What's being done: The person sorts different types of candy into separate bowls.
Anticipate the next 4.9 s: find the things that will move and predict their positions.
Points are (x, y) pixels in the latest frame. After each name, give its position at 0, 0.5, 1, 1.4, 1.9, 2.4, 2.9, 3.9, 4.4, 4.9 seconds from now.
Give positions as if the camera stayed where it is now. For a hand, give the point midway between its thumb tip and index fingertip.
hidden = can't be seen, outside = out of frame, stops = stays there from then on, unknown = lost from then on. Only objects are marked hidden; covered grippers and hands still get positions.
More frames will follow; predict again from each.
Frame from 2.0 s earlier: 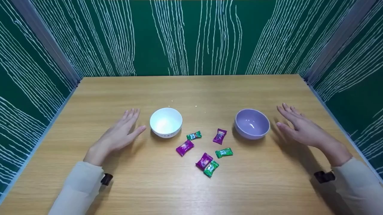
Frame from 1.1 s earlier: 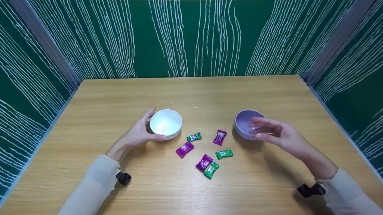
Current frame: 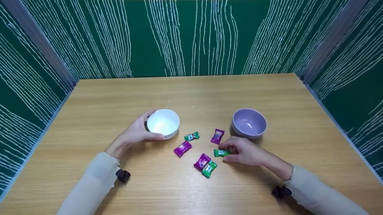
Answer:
green wrapped candy: (221, 153) (222, 154) (221, 153) (219, 153) (213, 148) (207, 147) (201, 140) (174, 124) (166, 125) (165, 128)
right hand: (229, 152) (230, 156) (230, 154) (227, 154) (221, 149) (213, 145) (204, 138) (178, 119) (171, 120) (169, 121)

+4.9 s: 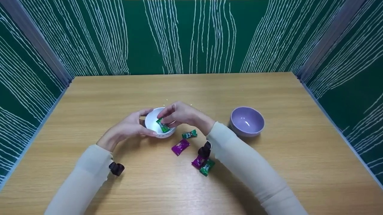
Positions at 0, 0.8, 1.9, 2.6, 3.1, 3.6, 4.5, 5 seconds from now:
green wrapped candy: (207, 168) (207, 168) (207, 168) (205, 169) (207, 170) (205, 170) (207, 161) (207, 151)
purple wrapped candy: (199, 161) (199, 161) (199, 161) (191, 163) (194, 171) stops
right hand: (167, 119) (167, 119) (210, 160) (211, 171) (214, 173) (213, 172) (215, 165) (208, 154)

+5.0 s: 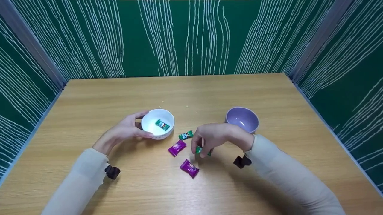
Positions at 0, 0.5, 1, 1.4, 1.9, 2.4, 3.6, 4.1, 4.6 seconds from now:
green wrapped candy: (203, 151) (193, 146) (179, 133) (170, 125) (163, 122) (161, 122) (154, 127) (153, 126) (157, 127)
right hand: (205, 154) (194, 150) (181, 132) (173, 122) (168, 118) (165, 117) (159, 121) (160, 120) (174, 111)

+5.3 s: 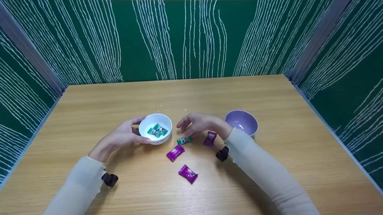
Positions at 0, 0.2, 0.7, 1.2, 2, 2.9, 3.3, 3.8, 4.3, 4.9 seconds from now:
green wrapped candy: (184, 140) (184, 140) (182, 141) (182, 141) (182, 139) (182, 136) (183, 136) (180, 134) (173, 129) (158, 120)
right hand: (188, 132) (187, 134) (188, 138) (189, 140) (189, 139) (187, 136) (188, 136) (185, 134) (178, 128) (162, 118)

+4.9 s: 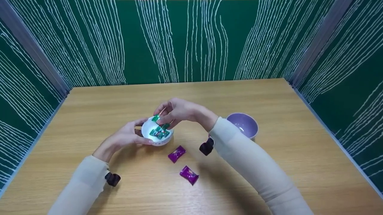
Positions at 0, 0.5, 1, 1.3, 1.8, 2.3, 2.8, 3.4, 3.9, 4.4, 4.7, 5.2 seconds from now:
green wrapped candy: (160, 122) (154, 124) (154, 126) (155, 128) (154, 132) (155, 137) stops
left hand: (159, 129) (159, 129) (158, 129) (158, 128) (158, 128) (158, 128) (158, 129) (157, 124) (173, 127) (187, 141) (189, 148) (192, 153)
right hand: (165, 120) (160, 121) (160, 124) (161, 125) (160, 128) (159, 130) (160, 130) (171, 127) (197, 117) (222, 113) (237, 114) (250, 113)

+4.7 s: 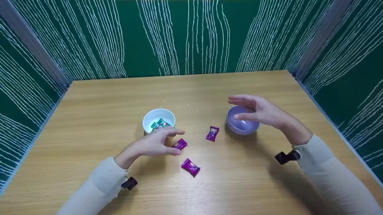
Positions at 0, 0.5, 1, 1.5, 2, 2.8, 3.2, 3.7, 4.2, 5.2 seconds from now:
purple wrapped candy: (180, 145) (180, 145) (179, 147) (185, 150) (188, 152) (199, 149) (210, 147) (220, 143) (224, 134) (242, 118)
left hand: (191, 141) (193, 146) (193, 147) (195, 147) (198, 150) (206, 150) (217, 148) (228, 143) (234, 132) (252, 114)
right hand: (239, 107) (252, 105) (256, 108) stops

